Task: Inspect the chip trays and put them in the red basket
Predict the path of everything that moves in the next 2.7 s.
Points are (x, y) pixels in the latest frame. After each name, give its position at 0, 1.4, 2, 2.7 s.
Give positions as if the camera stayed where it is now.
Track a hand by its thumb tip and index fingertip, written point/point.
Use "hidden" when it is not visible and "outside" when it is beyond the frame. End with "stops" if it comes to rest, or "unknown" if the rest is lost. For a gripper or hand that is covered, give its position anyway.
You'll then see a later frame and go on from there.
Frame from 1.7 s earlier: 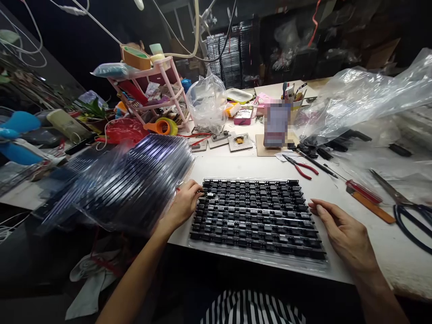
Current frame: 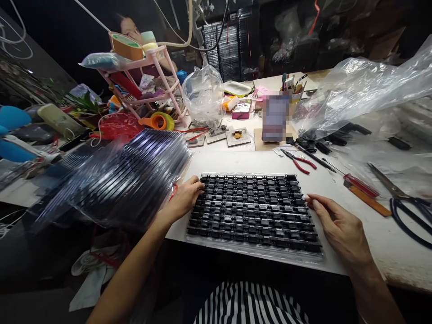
black chip strips: (252, 211) (248, 228) stops
left hand: (157, 187)/(159, 190) (151, 187)/(146, 172) (150, 190)/(145, 175) (148, 202)/(141, 186)
right hand: (268, 201)/(262, 194) (268, 192)/(257, 177) (272, 193)/(258, 172) (277, 214)/(268, 197)

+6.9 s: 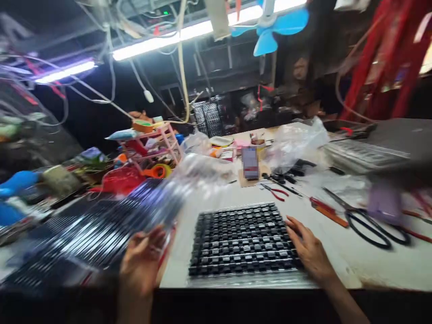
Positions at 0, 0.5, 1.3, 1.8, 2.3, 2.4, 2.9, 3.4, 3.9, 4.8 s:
black chip strips: (243, 239) (243, 239) (243, 239) (243, 239) (243, 239) (243, 239) (243, 239) (254, 277) (258, 269) (244, 244)
clear ribbed plastic tray: (243, 245) (243, 245) (243, 245) (243, 245) (243, 245) (243, 245) (243, 245) (254, 281) (258, 275) (243, 241)
clear ribbed plastic tray: hidden (216, 202) (175, 177) (236, 215) (245, 229) (244, 231) (242, 241) (254, 275) (258, 268) (245, 249)
right hand: (242, 224)/(239, 214) (243, 226)/(241, 214) (205, 225)/(196, 223) (231, 215)/(230, 207) (236, 215)/(238, 202) (232, 218)/(231, 203) (197, 227)/(193, 208) (270, 265)/(245, 242) (273, 250)/(254, 237) (242, 228)/(241, 217)

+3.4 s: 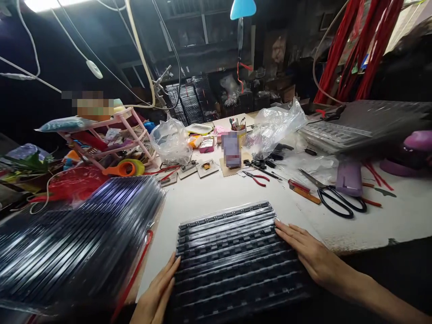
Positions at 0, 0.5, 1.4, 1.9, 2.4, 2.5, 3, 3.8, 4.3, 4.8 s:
black chip strips: (236, 261) (240, 255) (226, 229) (218, 223) (218, 227) stops
clear ribbed plastic tray: (236, 265) (240, 260) (226, 227) (228, 221) (246, 170) (250, 174) (250, 170) (241, 159) (234, 156) (240, 169)
clear ribbed plastic tray: (236, 258) (240, 253) (227, 234) (219, 228) stops
left hand: (125, 279)/(134, 255) (112, 272)/(117, 252) (128, 242)/(129, 231) (132, 247)/(133, 232) (121, 248)/(125, 236) (124, 247)/(127, 235) (127, 243)/(126, 233) (180, 259)/(185, 250) (184, 259)/(190, 250) (150, 253)/(154, 245)
right hand: (250, 246)/(227, 228) (254, 234)/(236, 223) (224, 215)/(223, 203) (223, 209)/(223, 195) (247, 194)/(244, 184) (249, 196)/(247, 186) (255, 200)/(245, 188) stops

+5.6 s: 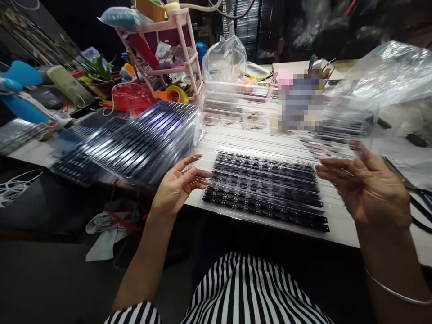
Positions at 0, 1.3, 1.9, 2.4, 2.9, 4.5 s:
black chip strips: (266, 189) (266, 189) (275, 227) (291, 216) (273, 207) outside
clear ribbed plastic tray: (277, 148) (268, 199) (274, 225) (287, 217) (269, 210) outside
clear ribbed plastic tray: (266, 193) (266, 193) (274, 231) (294, 213) (274, 205) outside
left hand: (154, 168)/(156, 156) (199, 185)/(196, 163) (156, 203)/(170, 189) (155, 174)/(160, 167) (172, 156)/(168, 164) (318, 287)/(296, 261)
right hand: (302, 160)/(303, 141) (221, 188)/(225, 165) (296, 232)/(276, 206) (319, 205)/(307, 191) (263, 169)/(267, 178) outside/(382, 314)

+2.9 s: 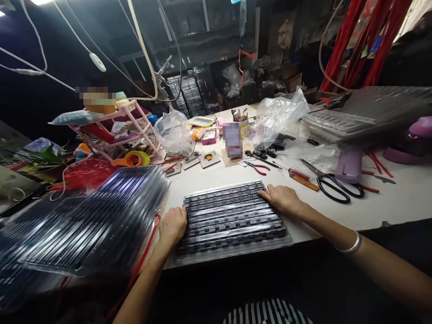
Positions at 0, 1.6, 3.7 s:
black chip strips: (231, 219) outside hidden
clear ribbed plastic tray: (231, 223) outside hidden
clear ribbed plastic tray: (231, 217) outside hidden
left hand: (138, 205)/(137, 213) (293, 283)/(274, 264) (229, 291)/(228, 284)
right hand: (213, 188)/(221, 194) (374, 285)/(364, 281) (233, 284)/(225, 278)

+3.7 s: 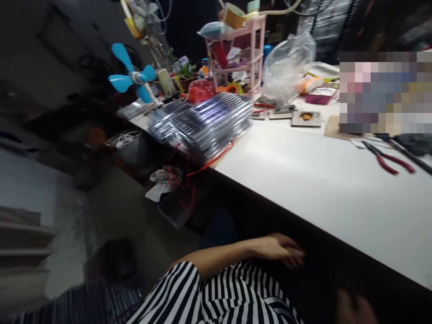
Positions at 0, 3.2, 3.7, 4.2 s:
stack of filled chip trays: hidden hidden (146, 210) (236, 222)

